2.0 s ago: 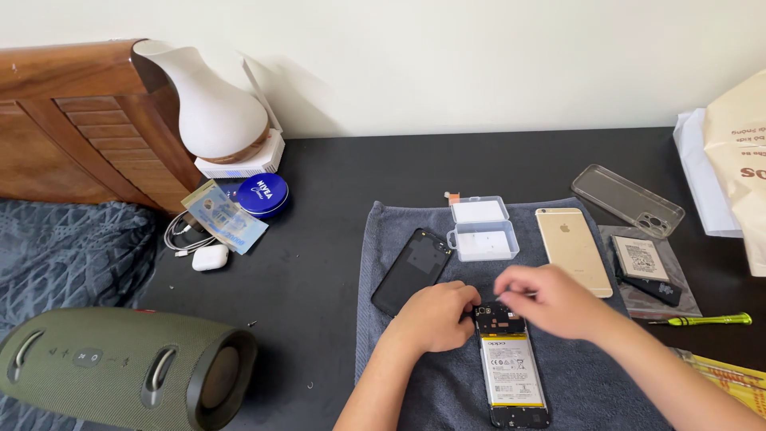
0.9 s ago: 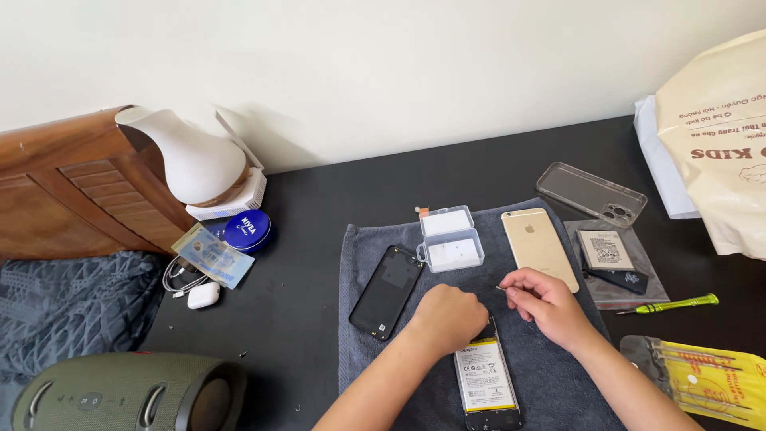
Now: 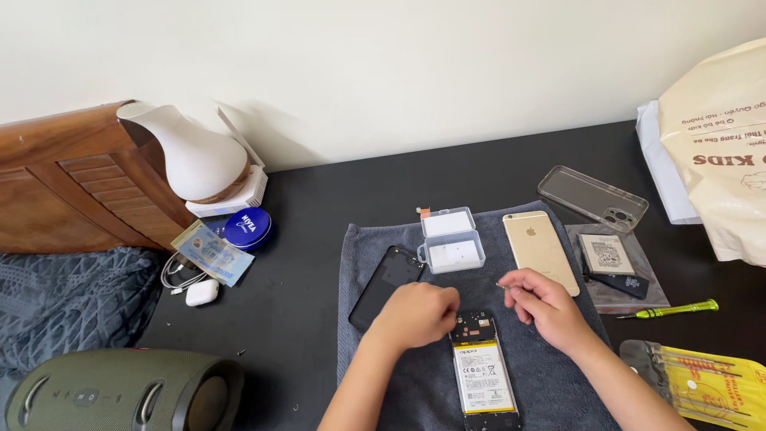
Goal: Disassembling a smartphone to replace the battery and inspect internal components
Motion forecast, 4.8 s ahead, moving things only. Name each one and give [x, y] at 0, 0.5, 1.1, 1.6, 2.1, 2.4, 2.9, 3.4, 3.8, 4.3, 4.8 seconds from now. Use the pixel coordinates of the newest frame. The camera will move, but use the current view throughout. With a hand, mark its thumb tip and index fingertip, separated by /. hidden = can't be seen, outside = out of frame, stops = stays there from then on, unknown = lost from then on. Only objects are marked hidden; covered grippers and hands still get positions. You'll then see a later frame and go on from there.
left hand: [450, 313]/[444, 314] [457, 321]/[463, 323] [455, 325]/[459, 326] [459, 323]/[459, 324] [453, 326]/[456, 327] [456, 327]/[458, 325] [461, 325]/[457, 314] [472, 325]/[463, 312] stops
right hand: [516, 291]/[501, 286] [499, 298]/[489, 296] stops

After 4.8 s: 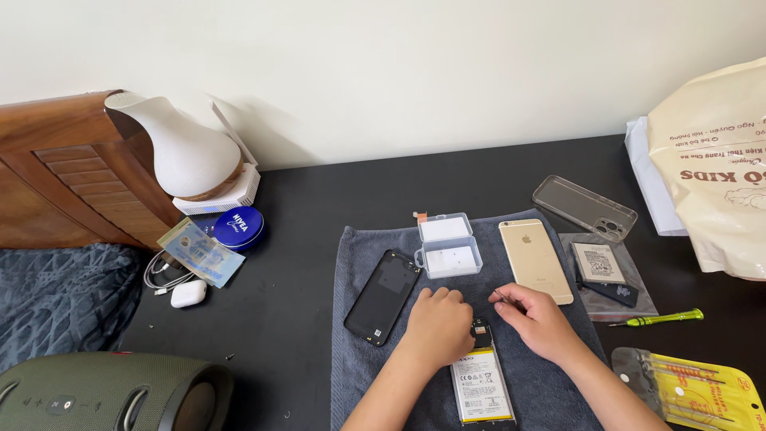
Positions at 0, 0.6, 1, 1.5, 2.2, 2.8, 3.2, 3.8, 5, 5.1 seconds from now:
left hand: [465, 331]/[461, 322] [469, 333]/[463, 321] [468, 332]/[463, 321] [449, 318]/[451, 318] [456, 328]/[465, 333] [460, 329]/[462, 335] [459, 330]/[461, 329] [454, 323]/[461, 327] stops

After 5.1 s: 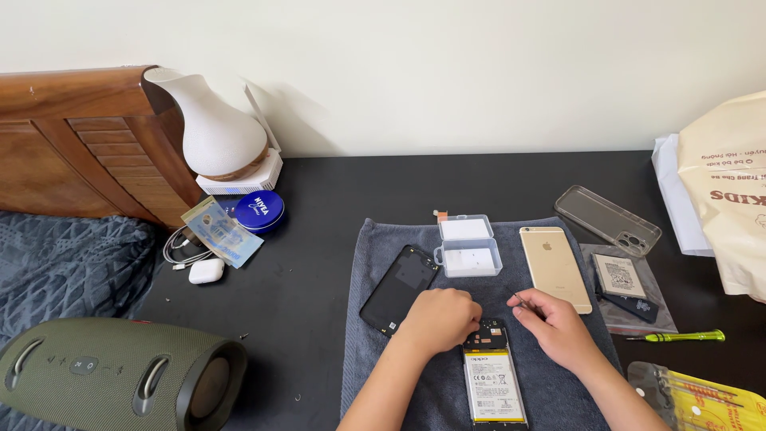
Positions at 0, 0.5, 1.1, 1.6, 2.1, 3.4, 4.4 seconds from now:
left hand: [473, 322]/[465, 323] [472, 322]/[470, 321] [474, 322]/[471, 322] [473, 321]/[468, 323] [478, 324]/[469, 320] [472, 328]/[475, 334] [472, 327]/[473, 337]

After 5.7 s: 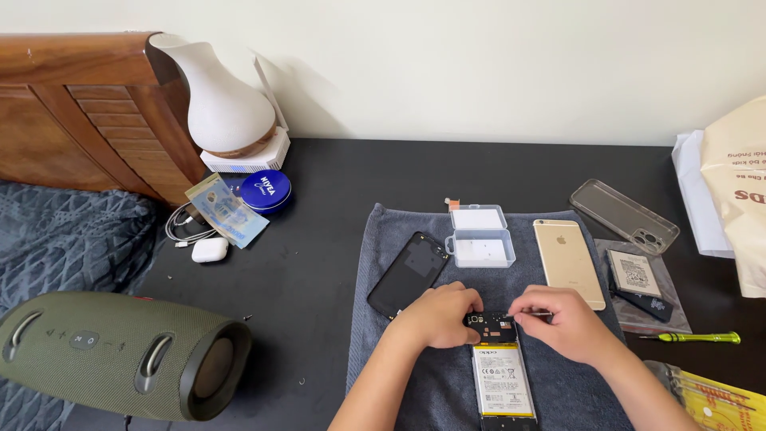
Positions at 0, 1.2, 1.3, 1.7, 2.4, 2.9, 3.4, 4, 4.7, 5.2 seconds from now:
thin metal pry tool with black handle: [534, 314] [519, 310] [519, 310] [517, 308] [504, 307] [495, 307] [500, 306] [500, 306] [525, 301] [572, 303]
right hand: [516, 317]/[509, 320] [506, 315]/[502, 324] [505, 315]/[503, 324] [506, 313]/[504, 322] [494, 317]/[494, 321] [494, 312]/[494, 315] [498, 315]/[497, 317] [497, 313]/[497, 318] [511, 310]/[505, 311] [555, 310]/[552, 307]

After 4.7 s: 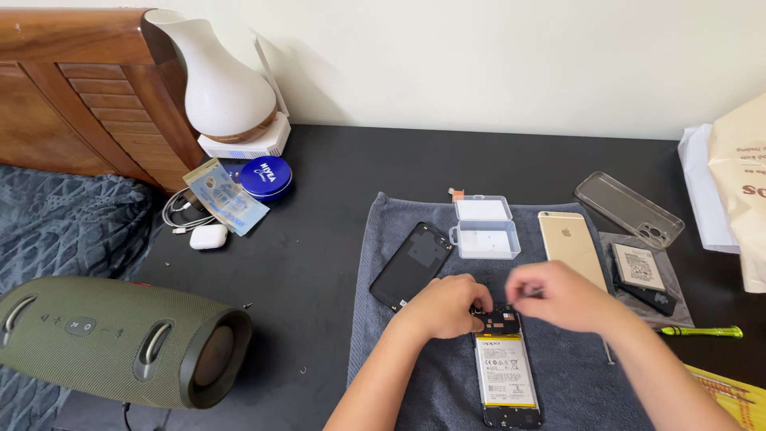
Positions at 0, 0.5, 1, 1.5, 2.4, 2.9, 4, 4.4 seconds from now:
thin metal pry tool with black handle: [530, 295] [577, 298] [573, 301] [573, 301] [573, 301] [572, 303] [537, 305] [536, 302]
left hand: [480, 327]/[486, 311] [477, 322]/[490, 318] [481, 317]/[484, 327] [488, 307]/[482, 311] [496, 321]/[488, 315] [486, 314]/[499, 303] [490, 341]/[487, 303] [486, 339]/[487, 305]
right hand: [516, 303]/[510, 305] [560, 304]/[556, 301] [558, 306]/[553, 302] [556, 307]/[553, 303] [557, 307]/[553, 304] [555, 308]/[553, 304] [520, 311]/[513, 314] [521, 309]/[517, 313]

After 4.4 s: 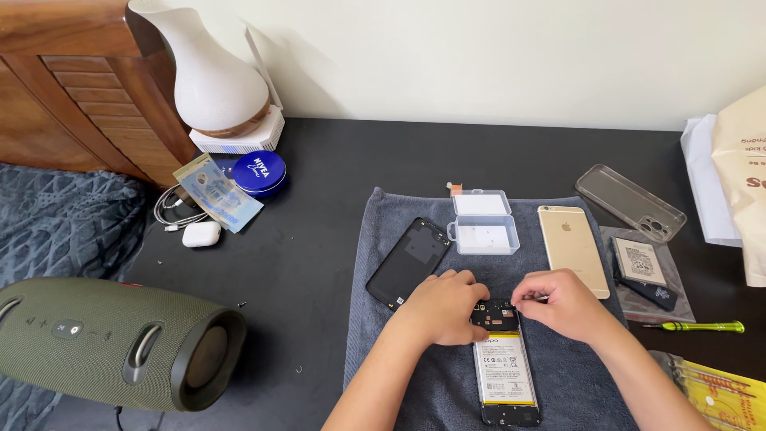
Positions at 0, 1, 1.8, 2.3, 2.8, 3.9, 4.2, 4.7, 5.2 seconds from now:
right hand: [520, 305]/[515, 309] [505, 302]/[506, 309] [503, 291]/[507, 306] [506, 301]/[507, 305] [507, 301]/[505, 303] [509, 301]/[509, 308] [515, 290]/[508, 298] [535, 291]/[535, 279] [522, 329]/[507, 300]

